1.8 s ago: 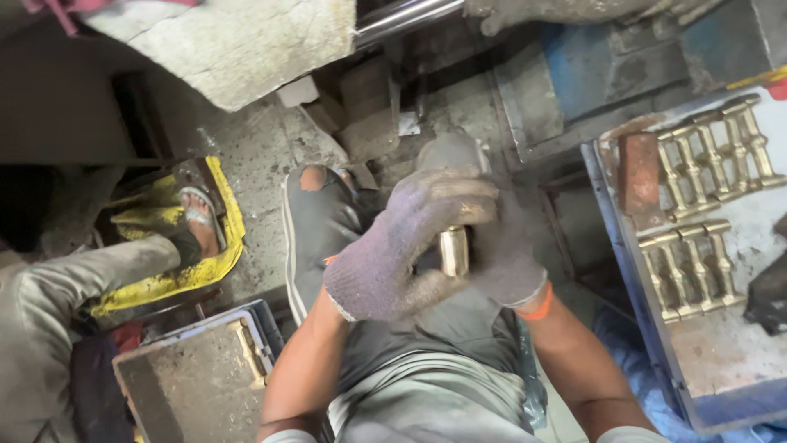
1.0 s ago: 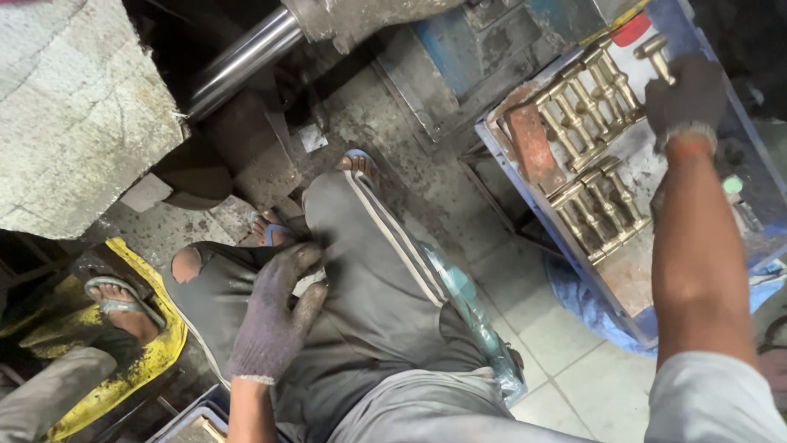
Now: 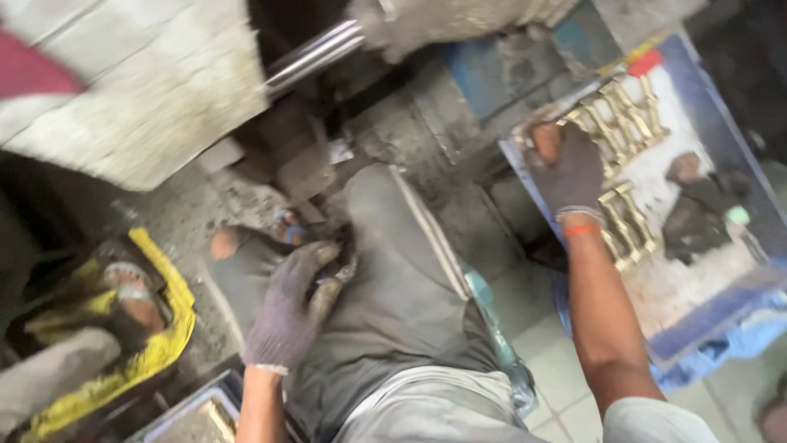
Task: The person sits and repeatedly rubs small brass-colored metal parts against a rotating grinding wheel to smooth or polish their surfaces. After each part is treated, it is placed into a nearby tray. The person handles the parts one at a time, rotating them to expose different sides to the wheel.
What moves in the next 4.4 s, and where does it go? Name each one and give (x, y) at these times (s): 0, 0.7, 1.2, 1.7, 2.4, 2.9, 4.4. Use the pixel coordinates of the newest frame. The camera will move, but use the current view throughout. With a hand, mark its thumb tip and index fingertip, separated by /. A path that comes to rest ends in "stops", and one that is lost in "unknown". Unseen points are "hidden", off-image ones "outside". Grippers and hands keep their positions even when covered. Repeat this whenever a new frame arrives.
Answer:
reddish-brown polishing compound bar: (547, 144) (305, 185) (433, 93) (564, 148) (560, 134) stops
brass tap fitting: hidden hidden hidden hidden hidden outside (340, 416)
left hand: (338, 283)/(331, 251) (282, 339)/(274, 308) (317, 310)/(313, 279) (348, 320)/(344, 287) (219, 225)/(176, 142) (303, 352)/(299, 344) (340, 397)/(342, 398)
right hand: (530, 153)/(560, 138) (280, 209)/(293, 193) (413, 125)/(435, 79) (559, 163)/(609, 122) (455, 221)/(465, 201) (376, 153)/(375, 156) (383, 156)/(379, 161)

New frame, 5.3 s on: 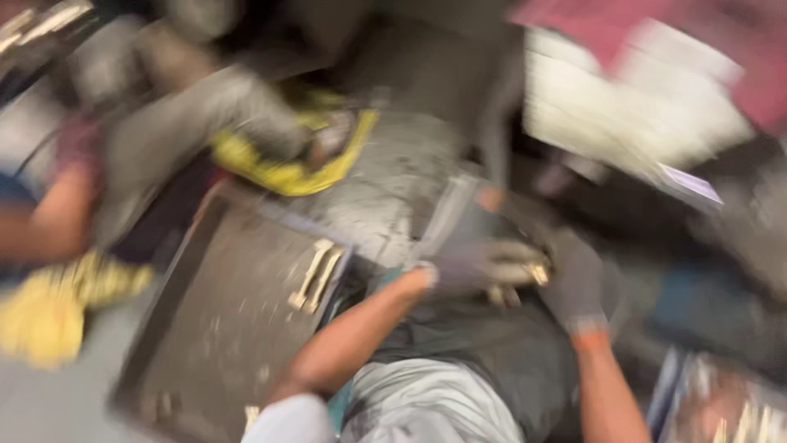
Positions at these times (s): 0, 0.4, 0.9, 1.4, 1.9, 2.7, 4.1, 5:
brass tap fitting: (519, 281) (586, 211) (570, 184) (576, 177) (575, 197) (570, 174) (596, 200) (574, 182)
left hand: (533, 279)/(544, 264) (566, 162)/(573, 152) (565, 145)/(550, 155) (551, 142)/(539, 150) (536, 169)/(532, 156) (535, 189)/(538, 172) (543, 188)/(553, 168) (536, 165)/(534, 179)
right hand: (539, 262)/(546, 245) (542, 248)/(564, 223) (521, 214)/(535, 211) (591, 194)/(553, 198) (624, 195)/(582, 196) (595, 174)/(595, 160) (632, 199)/(618, 187) (594, 169)/(591, 161)

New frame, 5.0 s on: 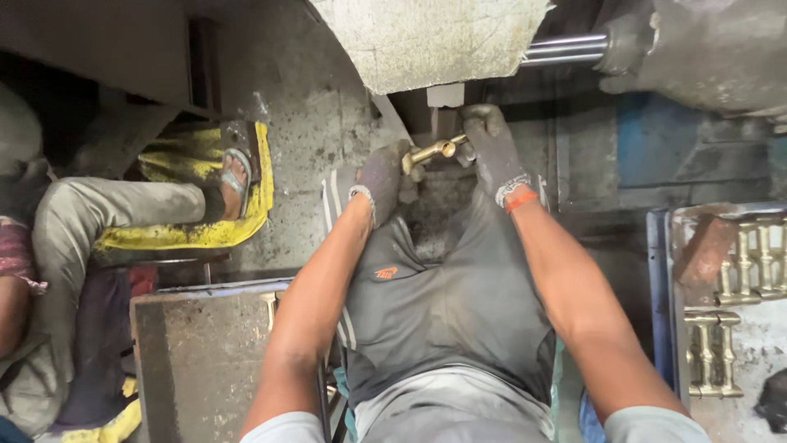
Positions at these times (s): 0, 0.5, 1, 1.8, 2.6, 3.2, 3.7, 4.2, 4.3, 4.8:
brass tap fitting: (440, 149) (468, 200) (439, 151) (436, 162) (441, 156) (457, 154) stops
left hand: (408, 144)/(414, 157) (429, 180)/(426, 152) (427, 112)/(419, 120) (406, 199)/(399, 169) (418, 201)/(408, 168) (420, 161)/(408, 120) (414, 157)/(404, 124) (415, 157)/(406, 131) (414, 152)/(407, 127) (414, 142)/(418, 152)
right hand: (467, 118)/(463, 111) (450, 253)/(450, 238) (423, 198)/(428, 181) (488, 147)/(474, 125) (470, 126)/(463, 125) (497, 155)/(492, 146) (484, 140)/(484, 131) (486, 142)/(487, 137) stops

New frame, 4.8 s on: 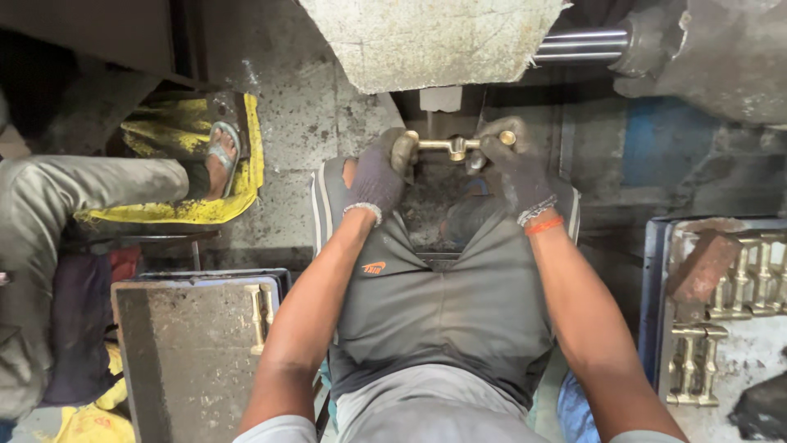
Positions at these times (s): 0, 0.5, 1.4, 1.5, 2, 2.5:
left hand: (411, 135)/(415, 145) (405, 124)/(412, 147) (409, 172)/(403, 130) (409, 165)/(403, 123) (415, 150)/(413, 131) (417, 136)/(415, 146)

